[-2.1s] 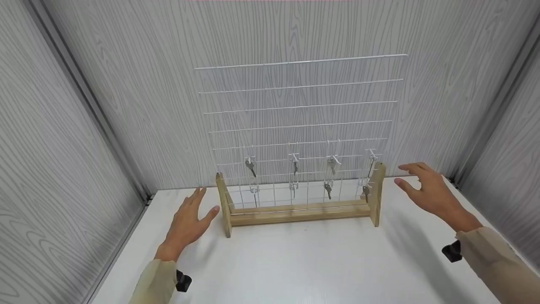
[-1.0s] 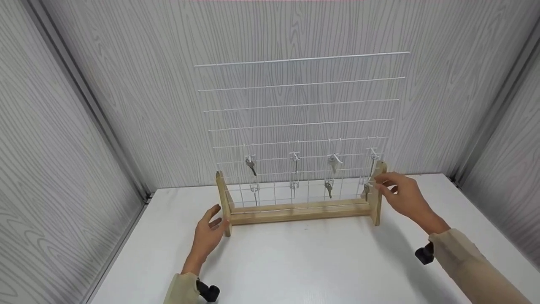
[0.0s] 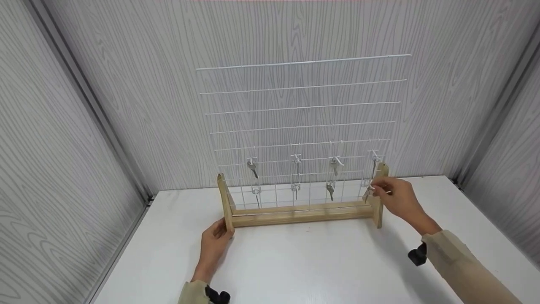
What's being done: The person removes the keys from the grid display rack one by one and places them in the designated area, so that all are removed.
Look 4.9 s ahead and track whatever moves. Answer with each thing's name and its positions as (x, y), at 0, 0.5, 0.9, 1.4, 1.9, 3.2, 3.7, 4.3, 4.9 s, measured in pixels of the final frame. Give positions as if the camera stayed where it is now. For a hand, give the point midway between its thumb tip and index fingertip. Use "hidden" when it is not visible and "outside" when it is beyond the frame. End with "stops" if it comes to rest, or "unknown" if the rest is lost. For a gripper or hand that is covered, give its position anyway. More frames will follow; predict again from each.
silver key with ring: (369, 193) (369, 193) (369, 194) (372, 196) (369, 201) (311, 217) (298, 227) (282, 236) (274, 246)
right hand: (369, 183) (370, 184) (370, 184) (371, 185) (367, 191) (309, 204) (294, 212) (279, 222) (271, 232)

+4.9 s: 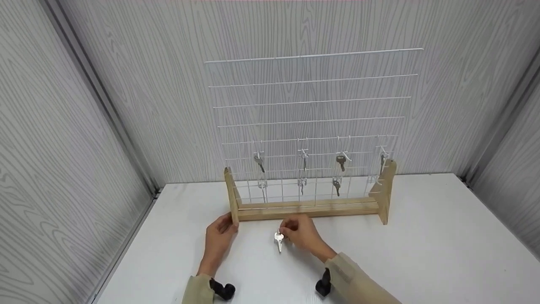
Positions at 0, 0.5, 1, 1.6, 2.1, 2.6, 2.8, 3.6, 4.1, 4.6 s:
right hand: (277, 226) (275, 228) (275, 229) (281, 221) (297, 211) (324, 199) (329, 196) (337, 178) stops

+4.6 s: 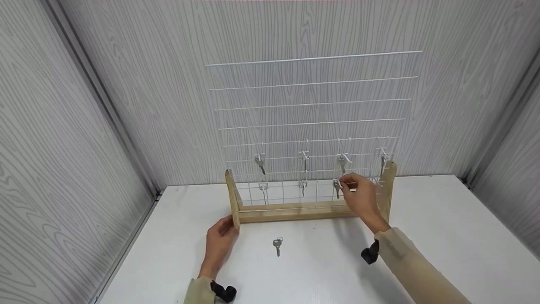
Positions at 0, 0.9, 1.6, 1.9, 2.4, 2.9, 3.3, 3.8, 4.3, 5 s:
silver key with ring: (337, 187) (338, 193) (340, 196) (338, 198) (326, 202) (311, 211) (304, 219) (294, 229) (288, 241) (285, 244)
right hand: (337, 178) (339, 181) (340, 184) (339, 185) (327, 191) (312, 199) (304, 206) (295, 217) (288, 229) (285, 231)

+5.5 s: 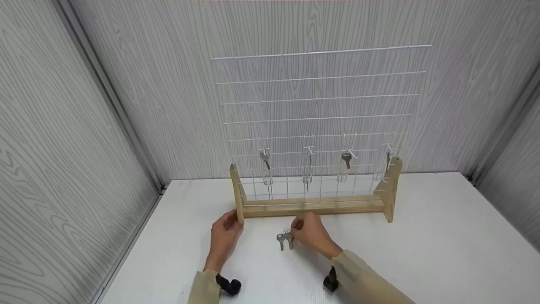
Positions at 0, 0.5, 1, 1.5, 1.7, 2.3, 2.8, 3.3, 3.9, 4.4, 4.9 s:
silver key with ring: (308, 185) (308, 185) (308, 185) (308, 185) (308, 185) (308, 185) (309, 186) (309, 186) (309, 189) (311, 191) (311, 196)
right hand: (288, 226) (291, 216) (297, 203) (305, 191) (308, 186) (308, 178) (308, 176) (307, 177) (308, 179) (308, 182) (310, 186)

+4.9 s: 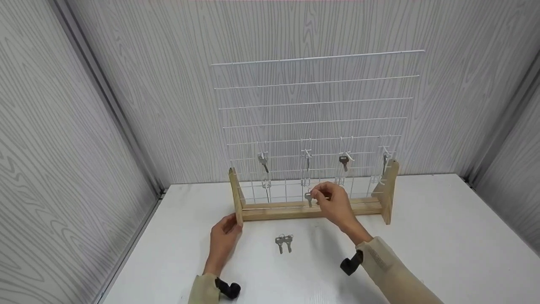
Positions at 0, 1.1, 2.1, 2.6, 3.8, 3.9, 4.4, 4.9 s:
silver key with ring: (309, 198) (302, 221) (297, 240) stops
right hand: (309, 188) (302, 208) (296, 226) (295, 229) (293, 216) (290, 213) (277, 197) (266, 182)

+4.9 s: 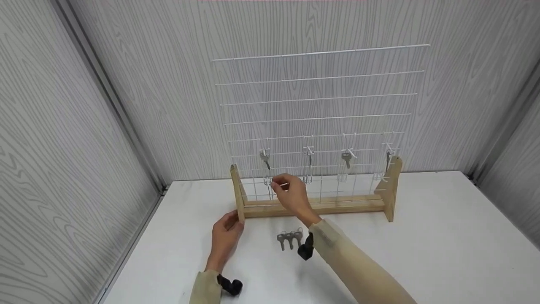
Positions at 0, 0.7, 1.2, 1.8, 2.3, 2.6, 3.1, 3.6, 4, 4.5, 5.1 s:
silver key with ring: (269, 187) (269, 190) (271, 193) (271, 194) (272, 195) (272, 198) (278, 201) (286, 205) (293, 211) (301, 221) (306, 233)
right hand: (267, 179) (267, 179) (267, 180) (267, 182) (269, 184) (270, 184) (275, 187) (284, 191) (291, 197) (298, 207) (304, 218)

